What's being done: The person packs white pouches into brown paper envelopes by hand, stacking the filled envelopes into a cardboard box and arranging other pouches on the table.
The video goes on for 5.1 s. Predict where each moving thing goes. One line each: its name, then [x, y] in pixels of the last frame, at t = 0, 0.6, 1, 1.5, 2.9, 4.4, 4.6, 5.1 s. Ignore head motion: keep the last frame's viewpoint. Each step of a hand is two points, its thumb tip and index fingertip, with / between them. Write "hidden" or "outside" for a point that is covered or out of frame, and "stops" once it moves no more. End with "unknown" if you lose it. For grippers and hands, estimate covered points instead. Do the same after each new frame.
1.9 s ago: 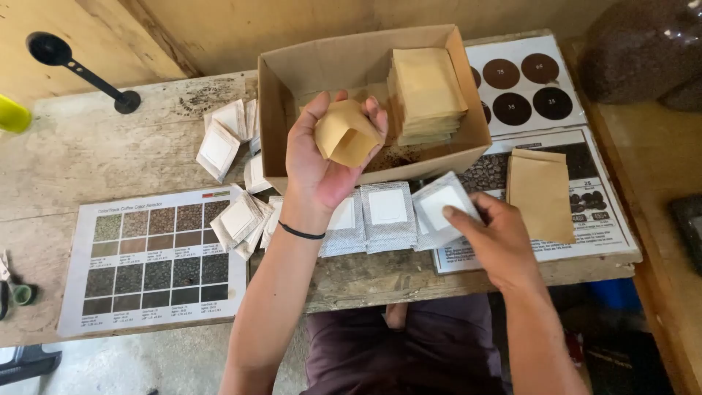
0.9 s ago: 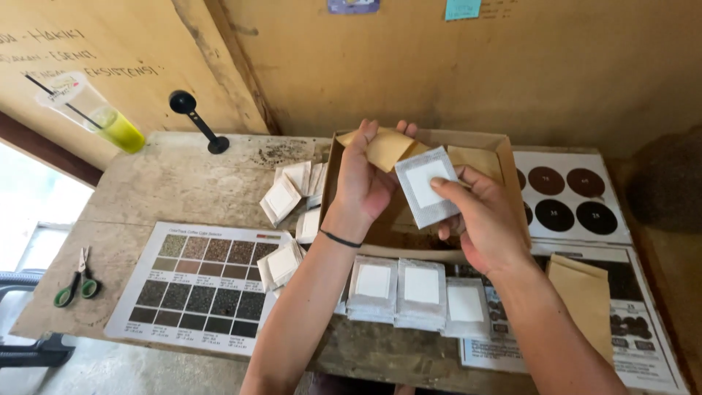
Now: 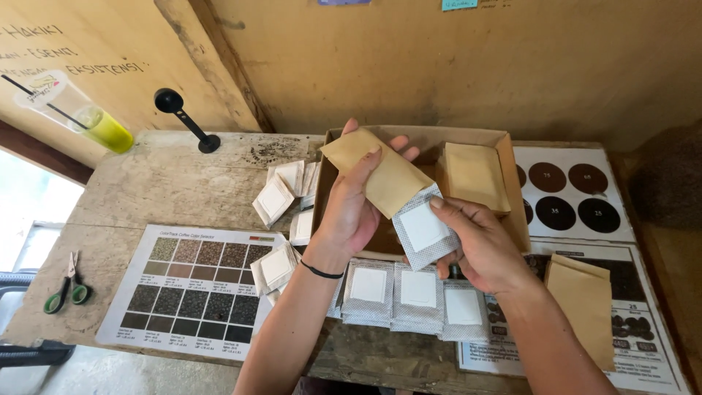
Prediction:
brown paper envelope: [377, 171] [381, 173] [381, 173] [383, 173] [390, 177] [389, 166] [393, 165] [402, 159]
white square pouch: [424, 226] [421, 234] [421, 237] [421, 234] [428, 236] [433, 225] [431, 224] [442, 217]
left hand: [377, 152]/[353, 121] [383, 155]/[360, 119] [385, 156]/[362, 119] [383, 154]/[362, 118] [375, 154]/[364, 123] [372, 149]/[357, 109] [383, 155]/[360, 109] [402, 178]/[402, 155]
right hand: [432, 202]/[414, 210] [429, 206]/[411, 216] [426, 209]/[410, 225] [429, 204]/[409, 220] [433, 205]/[425, 224] [428, 225]/[430, 206] [431, 218]/[436, 201] [438, 206]/[450, 174]

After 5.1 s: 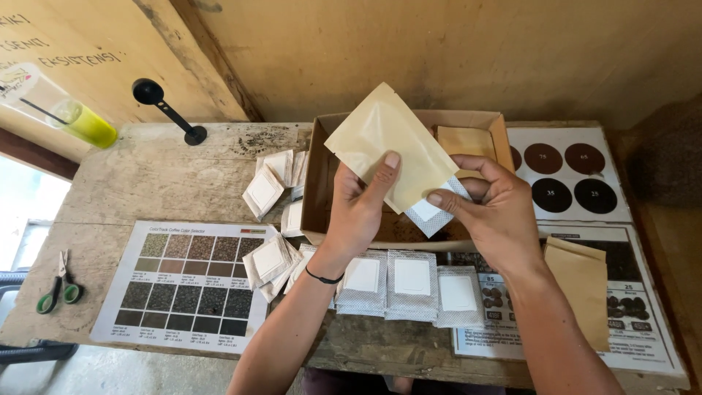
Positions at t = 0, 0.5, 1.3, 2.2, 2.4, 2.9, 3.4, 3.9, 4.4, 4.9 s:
brown paper envelope: [391, 146] [397, 146] [394, 146] [417, 155] [416, 155] [418, 170] [430, 149] [403, 150] [382, 175] [383, 178]
white square pouch: [432, 205] [439, 202] [459, 168] [481, 154] [481, 154] [483, 166] [470, 180] [418, 200] [397, 213] [397, 212]
left hand: [391, 165]/[390, 142] [422, 177]/[422, 151] [364, 138]/[361, 123] [370, 142]/[386, 143] [369, 144]/[385, 144] [378, 146]/[386, 147] [363, 140]/[371, 136] [408, 165]/[414, 162] [367, 147]/[370, 135] [369, 152]/[375, 136]
right hand: [428, 194]/[441, 160] [436, 188]/[447, 163] [458, 169]/[461, 162] [477, 161]/[480, 156] [476, 163]/[483, 153] [450, 181]/[460, 167] [475, 168]/[473, 164] [437, 183]/[426, 184] [415, 196]/[405, 200] [413, 200]/[401, 201]

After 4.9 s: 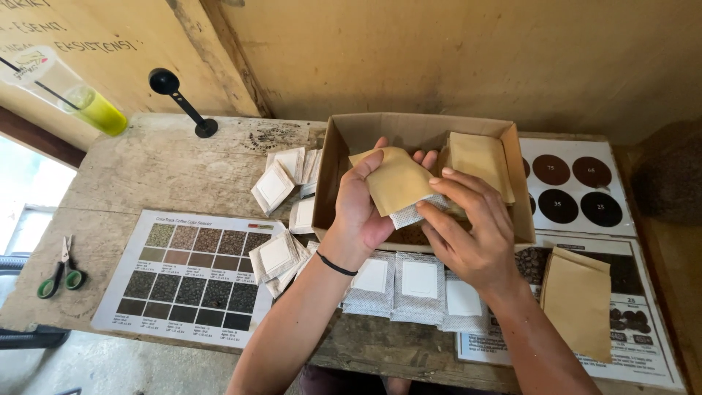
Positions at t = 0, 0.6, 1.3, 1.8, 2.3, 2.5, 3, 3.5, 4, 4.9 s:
brown paper envelope: [395, 180] [394, 180] [399, 181] [396, 181] [412, 171] [426, 168] [422, 164] [410, 159] [382, 168] [391, 173]
white square pouch: [412, 213] [410, 213] [420, 218] [417, 216] [463, 185] [488, 159] [477, 175] [435, 212] [403, 197] [405, 205]
left hand: [384, 153]/[389, 138] [388, 153]/[392, 137] [387, 154]/[389, 126] [385, 153]/[388, 129] [368, 129]/[381, 126] [408, 157]/[404, 160] [392, 147]/[396, 138] [403, 156]/[420, 141] [377, 148]/[393, 135] [393, 157]/[411, 139]
right hand: [429, 202]/[417, 203] [424, 203]/[416, 205] [434, 205]/[418, 208] [430, 206]/[420, 205] [456, 190]/[456, 188] [472, 172]/[486, 164] [466, 181]/[472, 180] [443, 196]/[439, 188] [440, 198]/[430, 190] [420, 203]/[410, 197]

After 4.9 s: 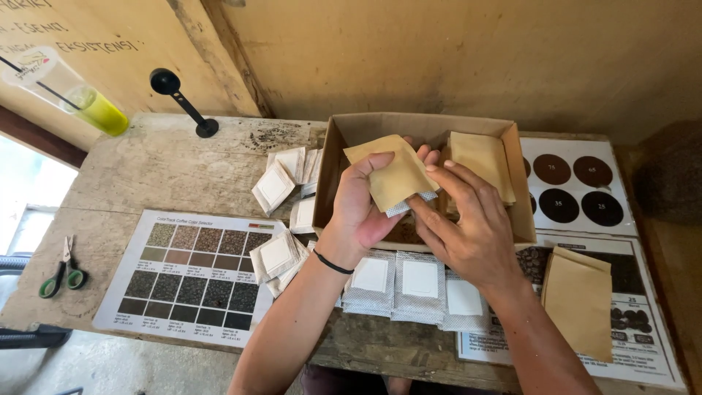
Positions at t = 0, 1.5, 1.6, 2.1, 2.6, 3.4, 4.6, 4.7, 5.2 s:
brown paper envelope: [392, 172] [445, 144] [445, 142] [445, 140] [448, 142] [444, 149] [454, 185] [451, 180] [444, 159]
left hand: [394, 157]/[412, 139] [438, 194]/[437, 193] [439, 194]/[438, 193] [442, 191]/[441, 189] [447, 189]/[439, 197] [431, 193]/[427, 203] [455, 196]/[448, 210] [452, 189]/[450, 198] [456, 177]/[445, 183]
right hand: [421, 202]/[411, 196] [451, 185]/[450, 200] [451, 184]/[450, 199] [453, 182]/[453, 199] [451, 185]/[451, 205] [446, 182]/[454, 205] [468, 174]/[466, 188] [454, 184]/[458, 184] [462, 181]/[464, 198]

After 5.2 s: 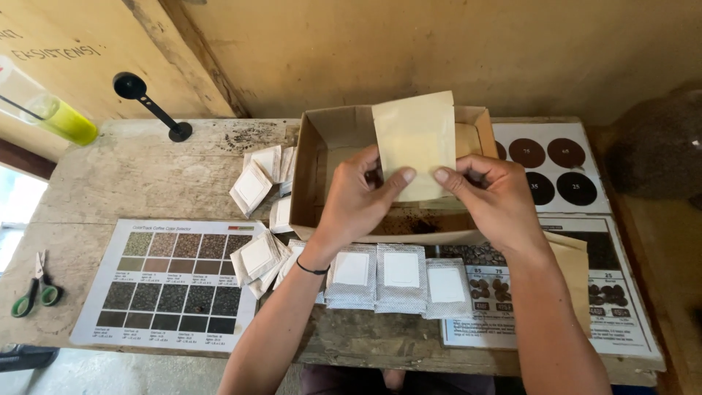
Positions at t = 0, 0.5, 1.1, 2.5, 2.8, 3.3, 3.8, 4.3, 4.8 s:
brown paper envelope: [416, 147] [438, 138] [452, 158] stops
left hand: [424, 164]/[415, 170] [435, 155]/[422, 164] [447, 168]/[426, 156] [456, 169]/[442, 157] [471, 178]/[447, 153] [463, 170]/[443, 153] [534, 306]/[546, 302] [547, 342]/[564, 318] [541, 346]/[570, 317]
right hand: [432, 167]/[436, 185] [491, 145]/[493, 150] [509, 148]/[507, 147] [471, 170]/[467, 170] [465, 173]/[462, 170] [480, 160]/[484, 159] [552, 296]/[551, 288] [552, 333]/[552, 307] [573, 325]/[563, 323]

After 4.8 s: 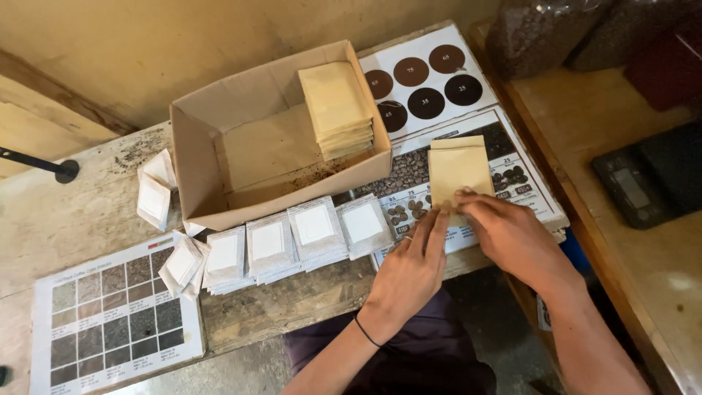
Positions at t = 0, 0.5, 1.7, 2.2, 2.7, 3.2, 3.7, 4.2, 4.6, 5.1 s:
brown paper envelope: [461, 181] [460, 183] [399, 218] [263, 173] [250, 173] [248, 166] [245, 152] [238, 142] stops
left hand: [438, 244]/[449, 209] [444, 246]/[448, 223] [373, 232]/[345, 267] [269, 219]/[276, 248] [312, 215]/[303, 193] [302, 199]/[297, 172] [299, 181]/[300, 160] [292, 170]/[294, 152] [295, 171]/[296, 149] [288, 165]/[293, 150]
right hand: [463, 216]/[458, 217] [457, 211]/[466, 215] [437, 195]/[441, 200] [307, 214]/[297, 197] [316, 193]/[303, 177] [320, 185]/[311, 170] [321, 176]/[313, 162] [314, 162]/[307, 151] stops

